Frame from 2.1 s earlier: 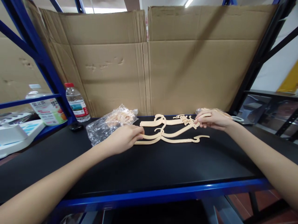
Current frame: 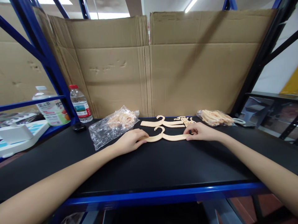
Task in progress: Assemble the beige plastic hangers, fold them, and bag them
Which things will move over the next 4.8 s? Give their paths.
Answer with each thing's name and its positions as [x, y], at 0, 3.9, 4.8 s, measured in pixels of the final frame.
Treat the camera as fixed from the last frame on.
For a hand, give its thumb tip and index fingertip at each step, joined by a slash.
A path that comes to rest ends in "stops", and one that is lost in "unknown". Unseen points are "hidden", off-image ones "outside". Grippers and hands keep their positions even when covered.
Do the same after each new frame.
right hand: [186, 139]/[185, 137] [180, 120]/[175, 123] [186, 118]/[182, 120]

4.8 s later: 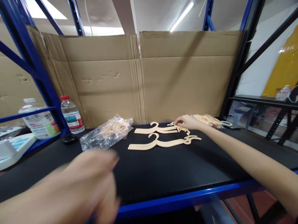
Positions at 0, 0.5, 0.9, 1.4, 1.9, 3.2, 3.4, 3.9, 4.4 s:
beige plastic hanger body: [158, 128] [157, 128] [154, 117] [155, 132] [155, 133] [156, 135] [156, 136] [158, 137] [158, 138]
small beige hanger end piece: hidden hidden hidden [179, 126] [180, 120] [183, 130] [182, 130] [182, 130] [181, 133]
right hand: [179, 124]/[175, 126] [171, 131]/[171, 132] [178, 119]/[177, 121] [181, 128]/[177, 129] [185, 118]/[183, 117] [180, 135]/[183, 135] [180, 136]/[183, 136] [178, 140]/[182, 136] [180, 141]/[182, 139]

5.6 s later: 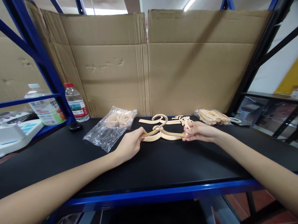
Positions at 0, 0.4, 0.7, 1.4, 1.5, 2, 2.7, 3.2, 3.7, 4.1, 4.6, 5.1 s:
beige plastic hanger body: [162, 129] [161, 127] [158, 124] [160, 134] [162, 138] stops
small beige hanger end piece: [187, 126] [188, 122] [191, 117] [196, 132] [196, 136] [195, 136] [192, 133] [192, 133] [196, 135] stops
left hand: [142, 137]/[145, 138] [142, 136]/[145, 138] [143, 135]/[145, 137] [144, 137]/[142, 140] [145, 140]/[144, 142] [143, 139]/[144, 142] [144, 140]/[148, 139] [143, 138]/[148, 135] stops
right hand: [185, 133]/[187, 131] [183, 133]/[187, 129] [183, 126]/[186, 124] [197, 130]/[196, 128] [198, 134]/[197, 132] [196, 136]/[197, 135] [186, 139]/[184, 134] [186, 138]/[183, 134] [188, 124]/[186, 123] [188, 125]/[186, 125] stops

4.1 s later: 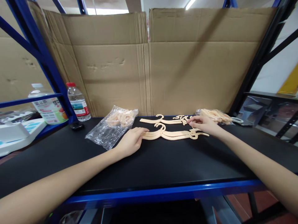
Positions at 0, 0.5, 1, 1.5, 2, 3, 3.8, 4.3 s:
beige plastic hanger body: [162, 120] [162, 120] [162, 120] [162, 120] [163, 121] [160, 111] [161, 131] [160, 130]
small beige hanger end piece: hidden hidden hidden [194, 119] [190, 119] [193, 109] [195, 116] [192, 123]
left hand: [142, 135]/[149, 132] [142, 136]/[149, 134] [142, 137]/[149, 134] [141, 135]/[148, 131] [146, 124]/[150, 123] [150, 116]/[150, 116] [149, 137]/[152, 135] [149, 137]/[151, 135]
right hand: [189, 124]/[187, 124] [189, 124]/[188, 125] [191, 123]/[189, 124] [195, 121]/[192, 121] [190, 123]/[187, 122] [197, 108]/[196, 107] [187, 127]/[189, 126] [186, 131]/[187, 133]

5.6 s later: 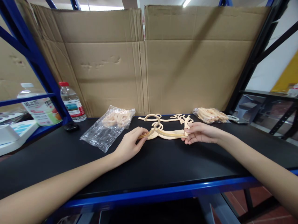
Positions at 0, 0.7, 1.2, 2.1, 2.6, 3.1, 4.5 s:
beige plastic hanger body: [157, 131] [159, 132] [158, 130] [160, 136] stops
small beige hanger end piece: [187, 124] [188, 123] [188, 120] [195, 134] [193, 136] [202, 137] [201, 133]
left hand: [146, 137]/[148, 135] [146, 137]/[149, 136] [147, 137]/[149, 136] [144, 141]/[145, 141] [143, 141]/[147, 140] [144, 140]/[147, 132] [145, 140]/[147, 129]
right hand: [185, 133]/[186, 133] [182, 134]/[186, 132] [182, 132]/[186, 131] [196, 132]/[195, 131] [193, 134]/[193, 133] [175, 146]/[170, 131] [176, 139]/[170, 130]

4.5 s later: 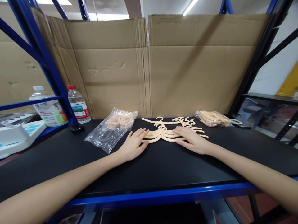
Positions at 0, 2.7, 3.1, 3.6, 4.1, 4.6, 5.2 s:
beige plastic hanger body: [162, 122] [162, 122] [161, 123] [162, 122] [157, 120] [160, 131] [157, 127]
right hand: [178, 141]/[172, 132] [186, 123]/[184, 124] [180, 118]/[179, 119] [173, 124]/[171, 124] [184, 118]/[182, 118] [184, 124]/[181, 125] [189, 117]/[186, 116]

